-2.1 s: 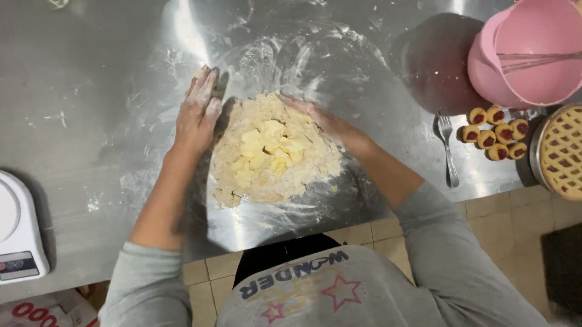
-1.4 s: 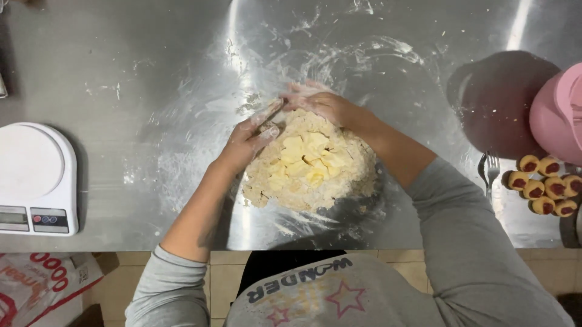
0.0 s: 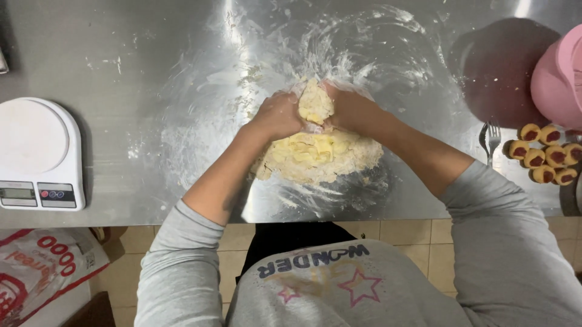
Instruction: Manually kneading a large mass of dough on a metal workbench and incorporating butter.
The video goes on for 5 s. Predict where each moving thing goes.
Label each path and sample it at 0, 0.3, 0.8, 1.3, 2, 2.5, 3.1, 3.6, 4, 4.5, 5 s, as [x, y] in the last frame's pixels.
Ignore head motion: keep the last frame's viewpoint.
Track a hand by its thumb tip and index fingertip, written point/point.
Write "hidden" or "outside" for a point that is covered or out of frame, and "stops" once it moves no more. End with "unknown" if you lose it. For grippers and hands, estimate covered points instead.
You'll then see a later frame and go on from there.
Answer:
pale yellow dough with butter pieces: [316, 144] [319, 140] [312, 136] [319, 137] [316, 140] [319, 137] [315, 126] [320, 119] [314, 111] [320, 118] [323, 114]
left hand: [308, 129]/[296, 113] [307, 110]/[298, 101] [300, 102]/[301, 92] [318, 134]/[315, 114] [293, 124]/[291, 114] [302, 124]/[299, 91] [279, 143]/[259, 122] [282, 122]/[276, 99] [284, 153]/[280, 94] [302, 118]/[290, 92] [305, 175]/[286, 118]
right hand: [323, 124]/[325, 83] [327, 100]/[316, 76] [314, 141]/[334, 93] [331, 135]/[334, 76] [320, 112]/[311, 104] [349, 148]/[352, 97] [354, 103]/[343, 72] [362, 112]/[359, 91] [365, 110]/[357, 78] [345, 106]/[358, 72] [366, 152]/[368, 98]

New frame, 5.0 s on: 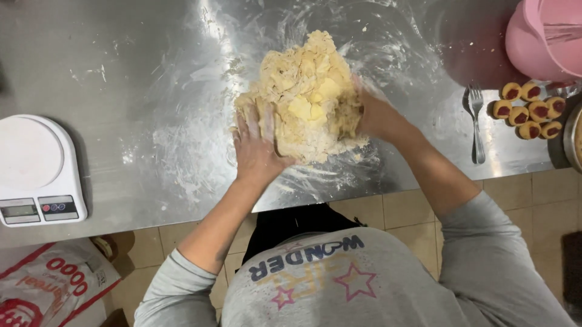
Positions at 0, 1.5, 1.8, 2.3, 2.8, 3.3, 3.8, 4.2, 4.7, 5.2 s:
pale yellow dough with butter pieces: [305, 98] [308, 102] [309, 103] [301, 95] [295, 93] [295, 91] [283, 97] [290, 102] [297, 90] [289, 88]
left hand: [295, 162]/[267, 107] [284, 129]/[275, 88] [300, 149]/[290, 94] [290, 159]/[292, 112] [290, 145]/[289, 112] [283, 157]/[263, 131] [279, 128]/[249, 88] [273, 72]/[271, 63] [283, 43]/[277, 35] [267, 53]/[258, 40]
right hand: [353, 130]/[348, 76] [346, 96]/[328, 66] [345, 121]/[348, 81] [307, 149]/[340, 105] [319, 118]/[321, 93] [283, 128]/[254, 88] [286, 98]/[268, 57] [320, 76]/[329, 37] [315, 41]/[312, 30] [326, 41]/[328, 30]

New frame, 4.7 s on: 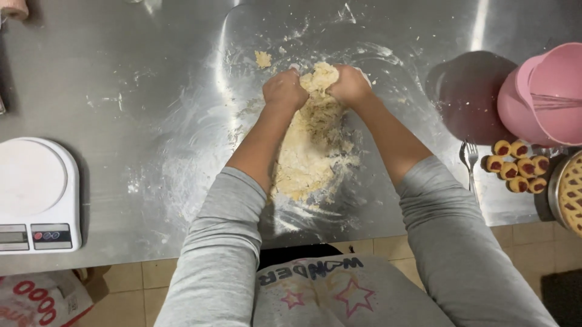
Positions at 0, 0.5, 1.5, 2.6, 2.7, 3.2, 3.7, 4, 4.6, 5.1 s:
pale yellow dough with butter pieces: [309, 134] [303, 133] [298, 125] [318, 140] [325, 139] [337, 135] [333, 125] [322, 130] [310, 135] [303, 139]
left hand: [300, 91]/[295, 82] [286, 103]/[278, 89] [296, 119]/[279, 105] [293, 150]/[298, 112] [299, 160]/[305, 133] [313, 144]/[310, 140] [325, 176]/[332, 151] [335, 172]/[325, 163] [328, 168]/[324, 149] [318, 188]/[323, 159]
right hand: [331, 91]/[329, 81] [341, 91]/[343, 82] [334, 105]/[323, 72] [340, 94]/[332, 69] [348, 96]/[338, 66] [354, 141]/[356, 126] [360, 118]/[346, 100] [370, 148]/[345, 136] [365, 144]/[348, 124] [346, 175]/[342, 156]

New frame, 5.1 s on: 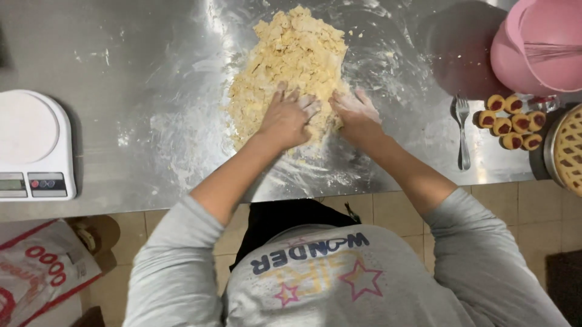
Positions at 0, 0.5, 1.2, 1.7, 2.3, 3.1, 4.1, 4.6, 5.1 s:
pale yellow dough with butter pieces: [289, 77] [269, 94] [282, 92] stops
left hand: [308, 134]/[311, 105] [263, 152]/[260, 130] [270, 110]/[277, 108] [278, 94]/[281, 109] [285, 127]/[287, 119] [288, 121]/[269, 76] [238, 85]/[249, 77] [285, 117]/[299, 100] [246, 56]/[263, 42]
right hand: [335, 123]/[330, 103] [329, 123]/[328, 103] [297, 106]/[300, 83] [294, 104]/[301, 72] [284, 120]/[270, 74] [290, 119]/[276, 103] [263, 117]/[267, 81] [296, 45]/[288, 32] [284, 112]/[284, 84]

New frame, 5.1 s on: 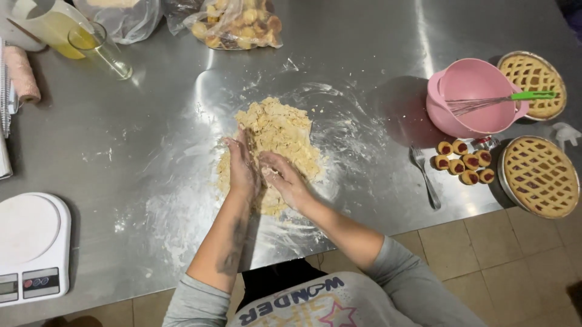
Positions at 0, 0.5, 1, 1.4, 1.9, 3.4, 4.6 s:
pale yellow dough with butter pieces: [273, 153] [273, 153] [273, 153] [317, 142] [291, 144] [294, 131] [307, 143]
left hand: [226, 136]/[241, 123] [239, 147]/[265, 130] [258, 157]/[251, 141] [280, 222]/[272, 179] [271, 199]/[269, 160] [277, 150]/[274, 132] [289, 195]/[280, 162]
right hand: [264, 174]/[261, 152] [275, 168]/[279, 152] [285, 164]/[283, 156] [307, 201]/[304, 165] [302, 211]/[297, 175] [311, 153]/[308, 136] [304, 200]/[301, 175]

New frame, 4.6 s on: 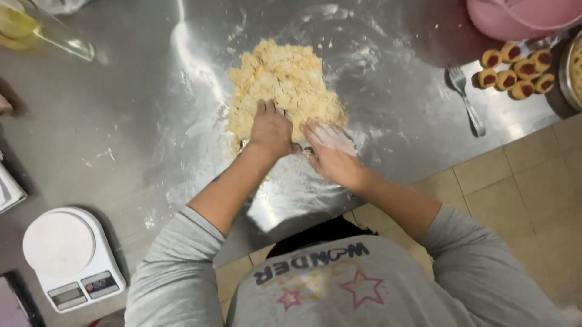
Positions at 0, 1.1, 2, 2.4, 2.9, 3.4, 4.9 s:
pale yellow dough with butter pieces: [282, 94] [278, 89] [270, 73] [251, 92] [278, 117] [278, 116] [278, 63]
left hand: [294, 145]/[279, 110] [246, 139]/[230, 122] [253, 72]/[251, 44] [207, 34]/[203, 45] [270, 125]/[259, 108] [286, 128]/[270, 74] [277, 54]/outside
right hand: [311, 149]/[303, 122] [338, 72]/[330, 54] [302, 13]/[298, 8] [237, 65]/[231, 52] [304, 128]/[299, 115] [282, 109]/[277, 83] [269, 24]/[276, 12]

